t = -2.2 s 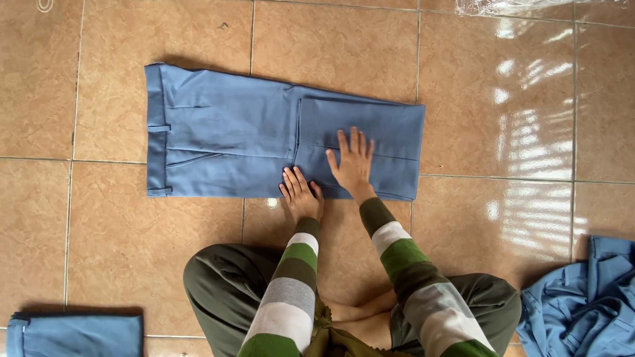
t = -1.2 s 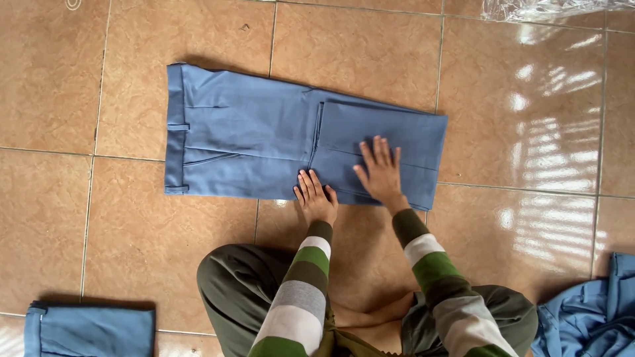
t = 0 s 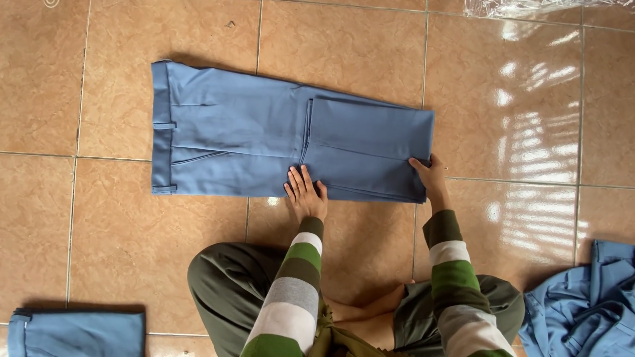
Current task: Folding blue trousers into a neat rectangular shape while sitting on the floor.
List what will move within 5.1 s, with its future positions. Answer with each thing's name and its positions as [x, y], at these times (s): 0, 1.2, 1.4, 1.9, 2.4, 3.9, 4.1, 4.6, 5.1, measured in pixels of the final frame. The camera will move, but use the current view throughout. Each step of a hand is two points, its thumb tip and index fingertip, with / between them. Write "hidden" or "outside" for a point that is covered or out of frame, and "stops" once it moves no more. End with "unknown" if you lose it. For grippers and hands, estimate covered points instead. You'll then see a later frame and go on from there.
blue trousers: [290, 139] [336, 133] [335, 133] [371, 132] [408, 136] [385, 132] [384, 131] [383, 131] [374, 167]
right hand: [408, 158]/[419, 156] [368, 149]/[376, 145] [355, 153]/[366, 145] [390, 151]/[404, 134] [430, 156]/[440, 138] [316, 142]/[333, 121] [337, 140]/[349, 120] [341, 140]/[366, 122] [361, 136]/[383, 149]

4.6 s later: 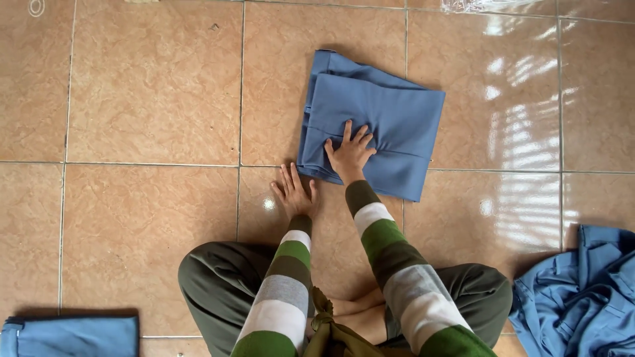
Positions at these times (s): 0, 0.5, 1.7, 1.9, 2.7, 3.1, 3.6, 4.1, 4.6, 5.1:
blue trousers: [369, 129] [362, 165] [354, 155] [354, 155] [354, 155] [351, 159] [354, 168] [458, 128] [377, 150] [343, 153]
left hand: [313, 180]/[292, 162] [318, 181]/[296, 161] [341, 160]/[323, 140] [341, 158]/[328, 136] [333, 127]/[320, 105] [323, 136]/[308, 115] [339, 188]/[326, 163] [425, 137]/[433, 135] [344, 143]/[333, 147] [330, 167]/[310, 146]
right hand: [329, 140]/[352, 121] [348, 135]/[370, 147] [349, 172]/[357, 149] [352, 169]/[359, 146] [359, 135]/[371, 113] [394, 149]/[418, 140] [390, 177]/[402, 171] [454, 150]/[469, 133] [337, 169]/[342, 145] [344, 171]/[360, 148]

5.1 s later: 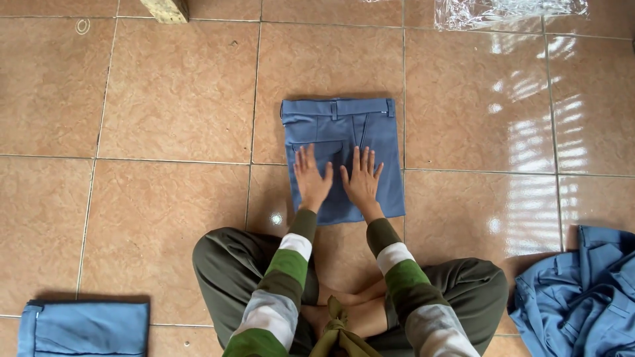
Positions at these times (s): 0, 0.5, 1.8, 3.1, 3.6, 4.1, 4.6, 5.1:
blue trousers: [343, 159] [340, 157] [340, 157] [359, 157] [352, 133] [257, 125] [137, 194] [57, 333]
left hand: [328, 165]/[310, 145] [324, 169]/[307, 148] [321, 123]/[303, 101] [328, 150]/[318, 145] [310, 126]/[301, 127] [192, 135]/[193, 130] [67, 237]/[71, 232] outside
right hand: [341, 168]/[356, 148] [378, 171]/[391, 154] [354, 126]/[363, 106] [387, 160]/[400, 158] [380, 134]/[395, 126] [278, 121]/[306, 104] [139, 180]/[162, 158] [52, 304]/[69, 288]

